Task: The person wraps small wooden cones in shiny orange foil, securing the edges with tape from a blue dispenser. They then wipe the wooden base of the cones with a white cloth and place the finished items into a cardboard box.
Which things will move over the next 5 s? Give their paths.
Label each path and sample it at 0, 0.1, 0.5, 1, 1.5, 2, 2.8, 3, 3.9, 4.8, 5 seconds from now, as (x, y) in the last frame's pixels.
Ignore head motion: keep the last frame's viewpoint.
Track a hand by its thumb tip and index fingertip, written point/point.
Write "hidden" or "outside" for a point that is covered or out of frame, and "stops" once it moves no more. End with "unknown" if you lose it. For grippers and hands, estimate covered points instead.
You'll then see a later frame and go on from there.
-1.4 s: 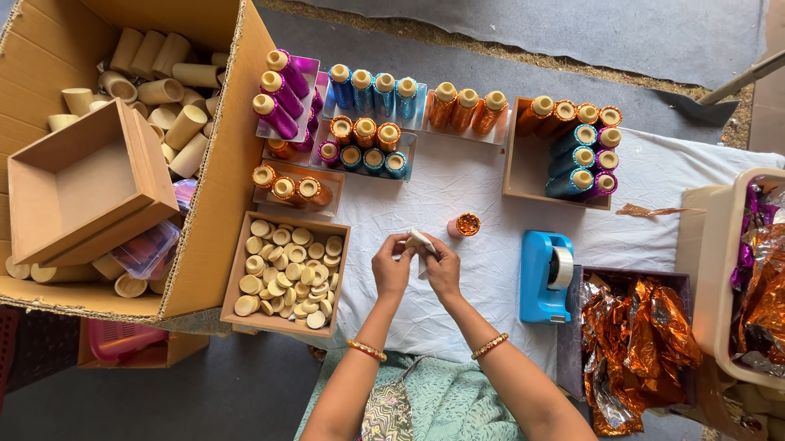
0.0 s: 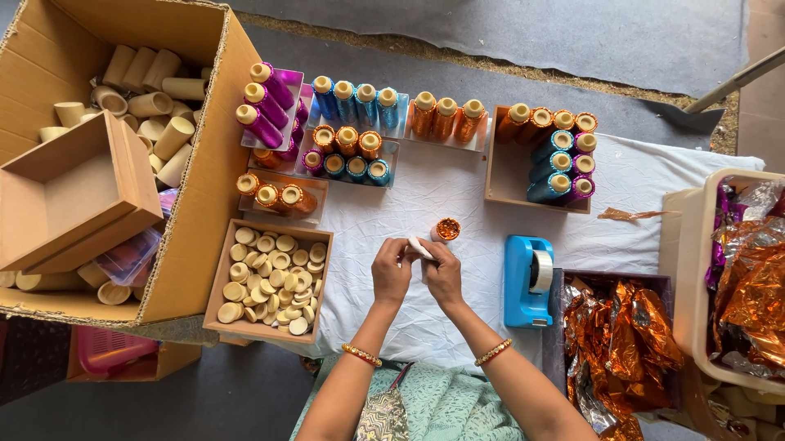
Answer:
white cloth: (420, 249) (420, 250) (419, 253) (423, 251) (420, 256) (426, 256) (427, 252) (421, 255) (432, 260) (427, 288) (429, 281)
right hand: (424, 256)/(417, 236) (425, 257)/(418, 237) (427, 263)/(418, 241) (427, 262)/(419, 241) (424, 264)/(417, 242) (428, 262)/(422, 241) (426, 259)/(422, 240) (426, 264)/(417, 244) (430, 266)/(427, 248) (423, 282)/(416, 272) (426, 273)/(418, 266)

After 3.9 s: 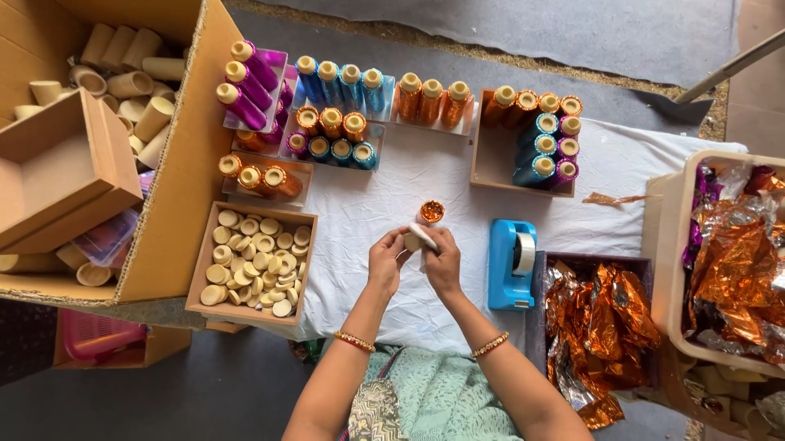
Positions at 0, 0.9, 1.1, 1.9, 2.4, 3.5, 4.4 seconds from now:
white cloth: (423, 239) (418, 267) (419, 259) (417, 268) (408, 258) (438, 279) (438, 279)
round wooden cap: (412, 241) hidden hidden hidden hidden (440, 207) (435, 210)
left hand: (401, 233)/(405, 225) (403, 236)/(394, 207) (408, 238)/(400, 205) (403, 237)/(393, 209) (401, 234)/(409, 216) (417, 217)/(423, 214) (427, 213)/(431, 203)
right hand: (421, 244)/(417, 225) (413, 259)/(406, 250) (416, 250)/(408, 243) (412, 266)/(407, 255) (414, 267)/(406, 256) (433, 220)/(443, 196) (441, 214)/(442, 204)

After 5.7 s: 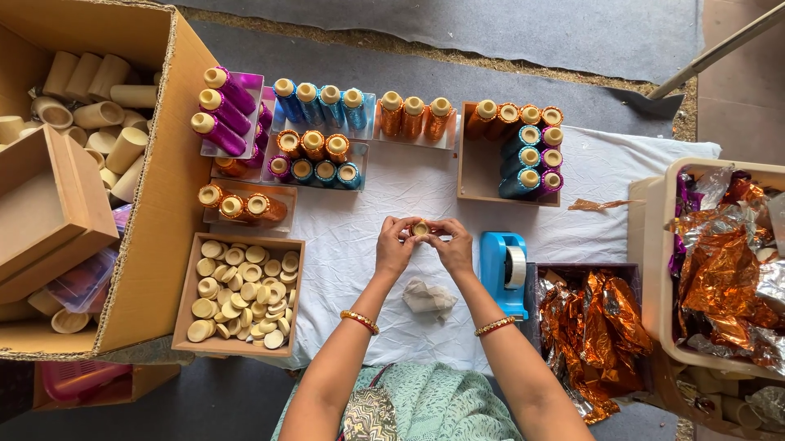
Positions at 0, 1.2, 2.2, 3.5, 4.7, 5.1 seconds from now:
orange foil-wrapped cone: (420, 232) (418, 231) (511, 139) stops
round wooden cap: (421, 229) (420, 229) (513, 136) stops
left hand: (420, 237)/(420, 218) (398, 239)/(393, 220) (388, 298)/(361, 244) (388, 299)/(363, 244) (378, 295)/(364, 256) (376, 303)/(366, 304)
right hand: (421, 235)/(426, 222) (416, 238)/(424, 215) (500, 149)/(513, 126) (521, 147)/(555, 112) (430, 324)/(416, 292) (447, 314)/(444, 290)

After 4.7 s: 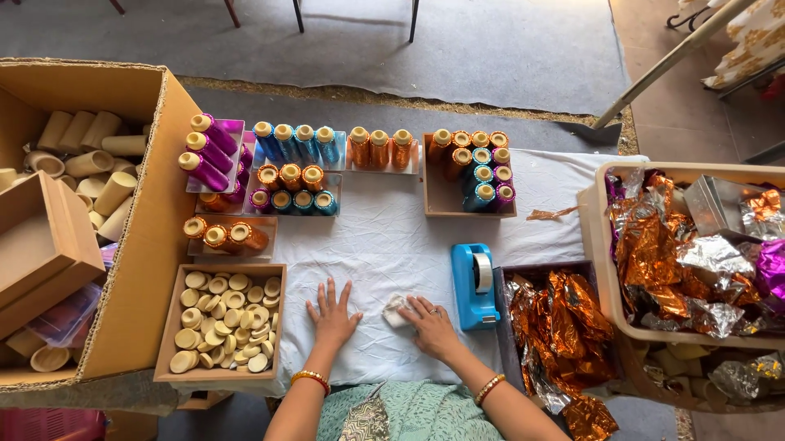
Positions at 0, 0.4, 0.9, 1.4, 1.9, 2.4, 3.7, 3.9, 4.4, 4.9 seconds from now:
white cloth: (397, 311) (415, 308) stops
orange and silver foil sheet: hidden hidden hidden hidden (568, 292) (459, 295) (405, 305) (403, 306) (385, 312) (373, 322)
left hand: (363, 316)/(347, 280) (361, 322)/(351, 324) (375, 319)/(364, 320) (390, 316)/(388, 315) (397, 315)/(396, 313) (446, 306)/(433, 268) (379, 283)/(383, 279) (378, 283)/(379, 278) (369, 301)/(368, 270) (373, 289)/(386, 264)
right hand: (415, 339)/(399, 308) (428, 324)/(423, 299) (554, 287)/(558, 275) (521, 302)/(535, 284) (565, 303)/(572, 292) (492, 298)/(494, 285) (437, 281)/(450, 257) (416, 290)/(449, 257) (410, 297)/(408, 277) (383, 314)/(390, 271)

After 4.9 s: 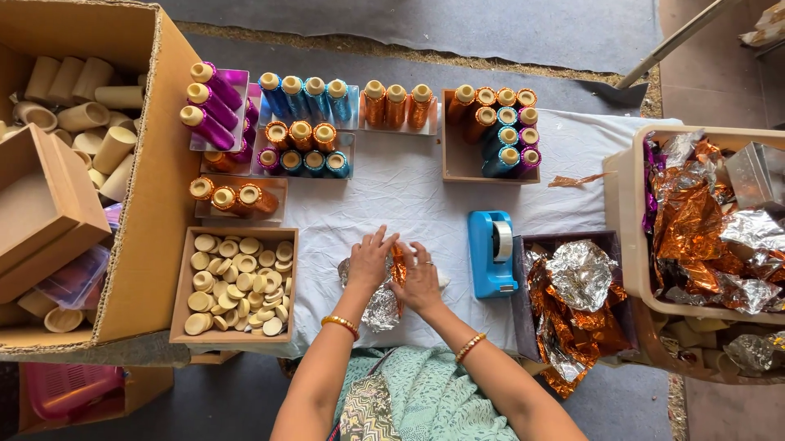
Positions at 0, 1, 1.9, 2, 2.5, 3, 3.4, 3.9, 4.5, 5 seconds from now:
orange and silver foil sheet: (381, 292) (401, 276) (399, 287) (399, 287) (400, 293) (395, 287) (395, 281) (392, 277) (403, 286) (410, 269)
left hand: (381, 258)/(395, 233) (360, 246)/(367, 241) (386, 249)/(388, 245) (390, 246)/(389, 245) (391, 239)/(391, 241) (379, 239)/(379, 241) (379, 238)/(385, 242) (387, 238)/(392, 241) (389, 245)/(394, 241) (384, 241)/(387, 239)
right hand: (392, 284)/(400, 240) (429, 239)/(425, 238) (406, 238)/(406, 239) (406, 240)/(404, 236) (393, 253)/(400, 248) (399, 254)/(403, 253) (400, 257)/(405, 256) (410, 256)/(407, 230) (413, 249)/(411, 249) (431, 262)/(411, 241)

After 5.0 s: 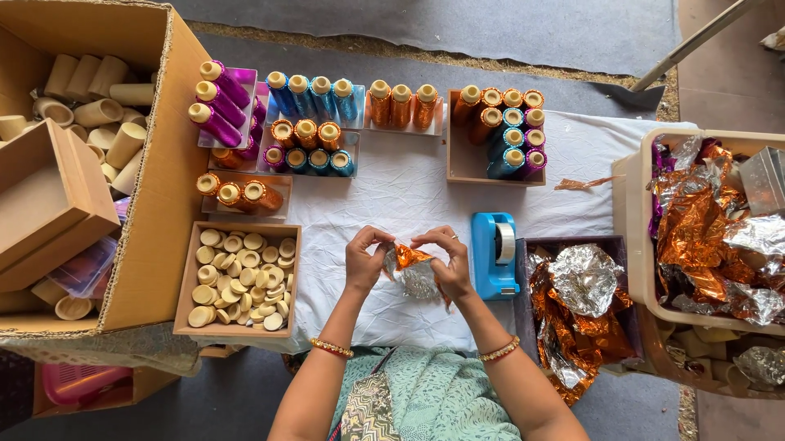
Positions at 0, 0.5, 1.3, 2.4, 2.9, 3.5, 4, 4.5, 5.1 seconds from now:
orange and silver foil sheet: (413, 269) (405, 261) (404, 251) (372, 231) (346, 242) (386, 252) (409, 247) (403, 248) (417, 280)
left hand: (389, 242)/(392, 239) (399, 246)/(401, 241) (410, 261)/(408, 258) (410, 250)/(413, 245) (384, 238)/(383, 234) (404, 237)/(402, 235) (402, 236)/(402, 234) (387, 228)/(388, 228) (412, 249)/(405, 225)
right hand: (434, 263)/(415, 242) (409, 251)/(408, 245) (414, 242)/(418, 242) (421, 251)/(422, 252) (422, 258)/(423, 261) (391, 273)/(406, 278) (428, 246)/(440, 219) (432, 248)/(434, 230) (432, 250)/(429, 246)

